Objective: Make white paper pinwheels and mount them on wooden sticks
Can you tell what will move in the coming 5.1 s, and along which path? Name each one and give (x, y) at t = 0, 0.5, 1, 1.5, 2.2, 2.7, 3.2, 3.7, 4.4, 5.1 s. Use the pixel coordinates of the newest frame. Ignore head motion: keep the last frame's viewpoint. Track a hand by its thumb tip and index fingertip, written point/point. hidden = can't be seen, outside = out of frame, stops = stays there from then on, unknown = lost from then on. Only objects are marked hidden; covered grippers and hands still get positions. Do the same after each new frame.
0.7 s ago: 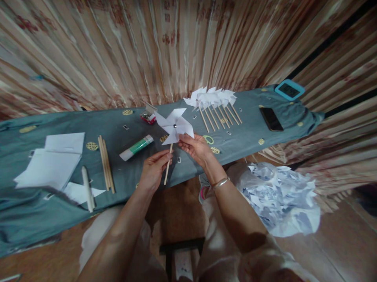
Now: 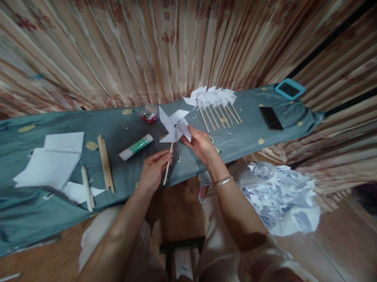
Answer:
right hand: (185, 126)/(184, 130) (189, 125)/(191, 129) (186, 127)/(189, 130) (184, 129)/(188, 130) (183, 129)/(185, 133) (180, 132)/(183, 134) (177, 133)/(182, 138) (176, 134)/(178, 139) (194, 121)/(194, 126) (188, 127)/(191, 131)

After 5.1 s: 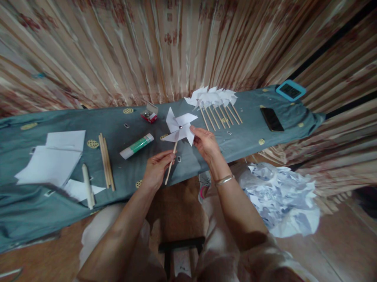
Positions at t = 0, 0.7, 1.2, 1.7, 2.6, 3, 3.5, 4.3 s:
white paper pinwheel on a wooden stick: (180, 128) (178, 127) (177, 126) (177, 126) (168, 122) (184, 130) (184, 130) (181, 128)
left hand: (179, 154)/(175, 151) (177, 153)/(173, 151) (177, 153)/(172, 150) (177, 153)/(172, 150) (170, 149)/(166, 147) (181, 156)/(177, 153) (182, 156)/(178, 154) (179, 154)/(175, 152)
right hand: (188, 127)/(192, 131) (186, 129)/(189, 134) (183, 131)/(188, 135) (179, 133)/(186, 137) (184, 126)/(187, 140) (198, 118)/(193, 125) (192, 121)/(192, 128) (189, 124)/(189, 131)

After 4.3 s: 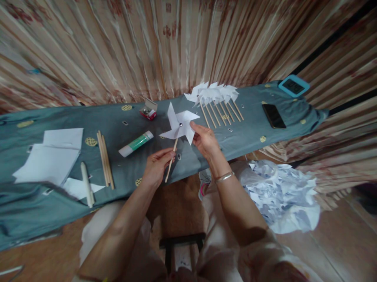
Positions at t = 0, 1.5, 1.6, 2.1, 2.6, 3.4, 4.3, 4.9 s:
white paper pinwheel on a wooden stick: (181, 125) (173, 121) (173, 122) (161, 116) (150, 115) (188, 79) (187, 96) (186, 99)
left hand: (179, 152)/(175, 150) (176, 149)/(172, 147) (176, 149)/(171, 148) (166, 146)/(164, 144) (160, 145)/(158, 143) stops
right hand: (189, 121)/(189, 128) (178, 125)/(181, 133) (177, 125)/(180, 133) (167, 138)/(171, 143) unknown

